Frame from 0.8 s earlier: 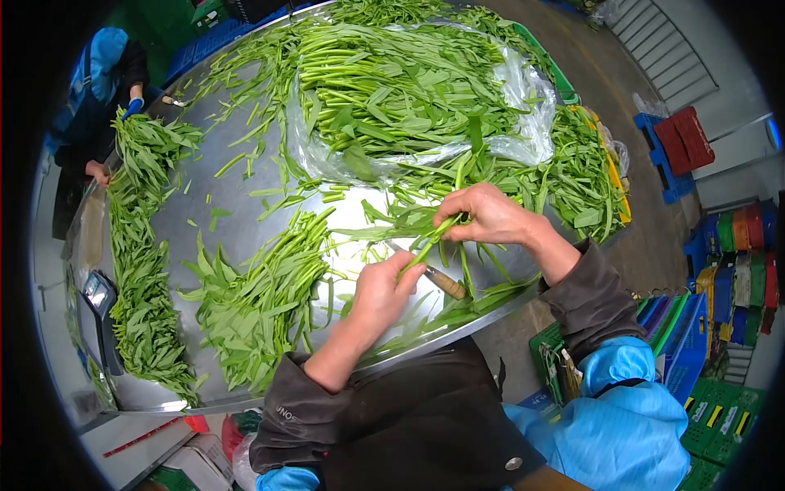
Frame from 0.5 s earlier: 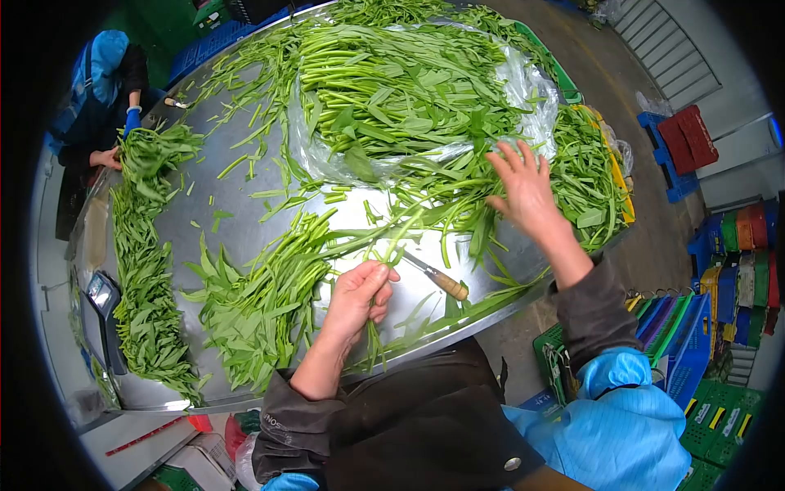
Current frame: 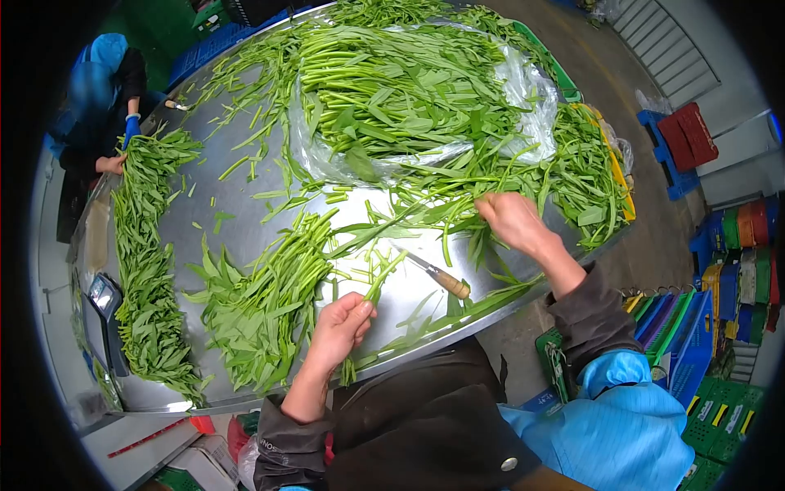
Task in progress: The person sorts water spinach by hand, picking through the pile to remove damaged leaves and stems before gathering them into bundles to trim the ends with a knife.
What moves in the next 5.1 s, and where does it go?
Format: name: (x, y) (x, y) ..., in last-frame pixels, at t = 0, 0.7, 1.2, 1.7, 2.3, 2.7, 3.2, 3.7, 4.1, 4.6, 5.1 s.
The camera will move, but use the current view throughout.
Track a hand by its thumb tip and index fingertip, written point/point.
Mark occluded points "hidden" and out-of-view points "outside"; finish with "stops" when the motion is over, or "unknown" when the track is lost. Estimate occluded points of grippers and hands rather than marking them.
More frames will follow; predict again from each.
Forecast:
few water spinach stalks: (372, 295) (346, 280) (397, 237) (364, 254) (342, 290) (281, 306) (279, 316) (230, 349) (208, 353) (164, 375) hidden
left hand: (370, 302)/(374, 316) (362, 282)/(362, 285) (406, 243)/(405, 224) (376, 261)/(373, 260) (361, 268)/(365, 284) (269, 256)/(285, 270) (217, 288)/(224, 282) (179, 340)/(183, 332) (156, 355)/(158, 349) (120, 379)/(122, 375) (128, 333)/(117, 331)
right hand: (469, 213)/(476, 218) (467, 187)/(465, 172) (445, 223)/(442, 210) (464, 197)/(466, 169) (429, 176)/(424, 177) (425, 181)/(420, 167) (270, 284)/(267, 314) (236, 310)/(232, 359) (228, 325)/(235, 353) (279, 356)/(281, 360) (308, 347)/(310, 347)

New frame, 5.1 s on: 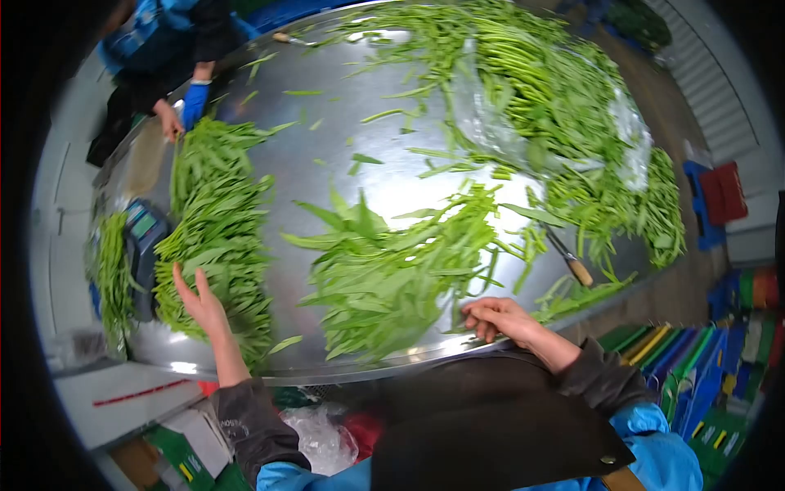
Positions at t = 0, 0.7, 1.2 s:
large bundle of water spinach: (399, 273) (420, 269) (416, 258)
left hand: (197, 267)/(174, 262) (405, 268)/(383, 235) (424, 315)/(400, 270)
right hand: (474, 310)/(464, 312) (442, 304)/(442, 314) (419, 283)/(428, 295)

